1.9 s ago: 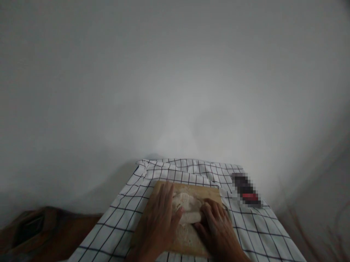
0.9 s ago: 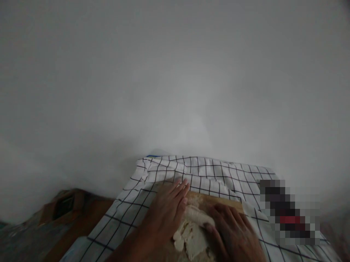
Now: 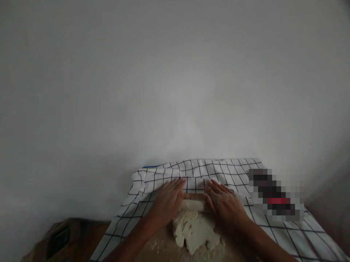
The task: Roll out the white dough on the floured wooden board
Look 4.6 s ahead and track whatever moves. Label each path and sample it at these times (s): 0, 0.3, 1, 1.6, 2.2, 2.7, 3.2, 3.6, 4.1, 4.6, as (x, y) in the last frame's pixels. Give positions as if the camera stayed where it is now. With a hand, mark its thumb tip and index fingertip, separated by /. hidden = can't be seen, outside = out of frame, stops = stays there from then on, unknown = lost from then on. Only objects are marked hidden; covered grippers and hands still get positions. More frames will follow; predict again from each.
wooden rolling pin: (194, 206) (195, 202) (204, 200) (201, 209) (203, 210) (221, 187) (226, 183) (227, 183) (236, 178) (227, 184)
floured wooden board: (191, 234) (191, 234) (191, 234) (191, 234) (191, 234) (191, 234) (194, 248) (195, 252) (203, 238) (203, 233)
small dough scrap: hidden (175, 211) (177, 212) (167, 238) (156, 232) (147, 208) stops
left hand: (183, 192)/(188, 182) (162, 187)/(168, 180) (179, 216)/(182, 208) (167, 243)/(172, 230) (157, 233)/(162, 225) (148, 224)/(151, 217) unknown
right hand: (207, 197)/(203, 190) (207, 207)/(211, 208) (218, 208)/(221, 211) (217, 219)/(219, 226) (220, 224)/(219, 232) (230, 202)/(236, 209) (233, 199)/(240, 210) (234, 201)/(240, 210) (240, 200)/(238, 202) (235, 206)/(231, 196)

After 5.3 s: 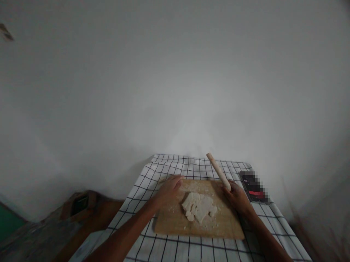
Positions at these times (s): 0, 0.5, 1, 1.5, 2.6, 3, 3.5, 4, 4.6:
wooden rolling pin: (220, 174) (225, 177) (221, 180) (205, 193) (215, 186) (211, 186) (210, 185) (210, 187) (211, 194)
flattened white dough: (199, 207) (201, 198) (199, 198) (196, 199) (202, 199) (197, 199) (197, 198) (197, 199) (200, 194)
left hand: (181, 181)/(185, 178) (198, 210)/(200, 192) (187, 208)/(191, 207) (186, 186)/(191, 183) (197, 201)/(197, 183) (187, 189)/(190, 192) (188, 185)/(190, 186) (205, 183)/(209, 179) (188, 154)/(198, 156)
right hand: (223, 186)/(222, 186) (231, 192)/(232, 194) (225, 196)/(230, 201) (215, 204)/(220, 207) (217, 201)/(214, 208) (213, 195)/(208, 207) (212, 196)/(207, 204) (212, 197)/(207, 207) (216, 205)/(214, 215)

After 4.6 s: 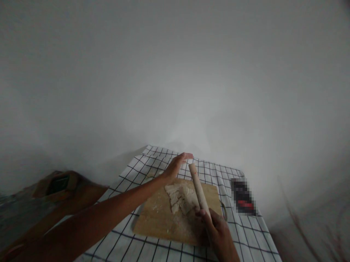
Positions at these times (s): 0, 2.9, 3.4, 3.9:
wooden rolling pin: (201, 196) (195, 200) (196, 207) (194, 202)
left hand: (184, 152)/(193, 155) (183, 197)/(191, 182) unknown
right hand: (204, 210)/(200, 219) (203, 183)/(198, 183) (207, 192)/(202, 180) (203, 180)/(203, 184)

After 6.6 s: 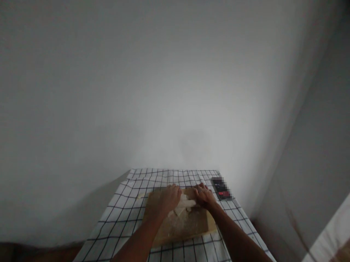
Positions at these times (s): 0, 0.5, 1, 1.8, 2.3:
wooden rolling pin: (186, 204) (183, 196) (183, 199) (187, 207) (188, 196)
left hand: (181, 190)/(180, 193) (182, 179)/(176, 188) (179, 185)/(177, 188) (181, 198)/(180, 191) (183, 180)/(178, 186)
right hand: (197, 192)/(195, 190) (192, 174)/(194, 182) (194, 185)/(193, 185) (201, 200)/(197, 195) (196, 185)/(192, 181)

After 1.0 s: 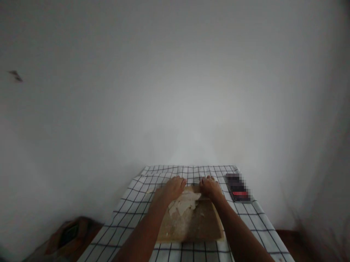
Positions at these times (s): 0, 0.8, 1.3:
wooden rolling pin: (190, 196) (193, 205) (196, 193)
left hand: (184, 182)/(184, 184) (184, 195)/(185, 188) (187, 177)/(185, 182)
right hand: (202, 181)/(203, 182) (208, 198)/(205, 192) (206, 181)/(202, 177)

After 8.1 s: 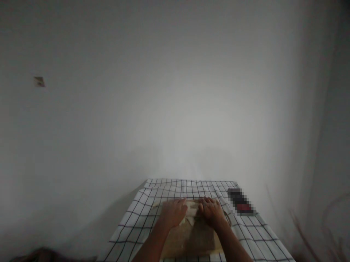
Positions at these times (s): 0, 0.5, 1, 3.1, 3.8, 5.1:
wooden rolling pin: (191, 213) (192, 205) (192, 206) (203, 186) (203, 185) (193, 207)
flattened white dough: (189, 215) (189, 215) (189, 215) (195, 214) (188, 225) (190, 223)
left hand: (184, 207)/(185, 202) (185, 198)/(184, 201) (184, 196)/(183, 200) (198, 213)/(196, 202) (192, 208)/(189, 206) (181, 184)/(182, 187)
right hand: (201, 206)/(200, 207) (202, 198)/(201, 199) (202, 196)/(202, 198) (209, 187)/(209, 203) (208, 187)/(211, 201) (203, 199)/(208, 211)

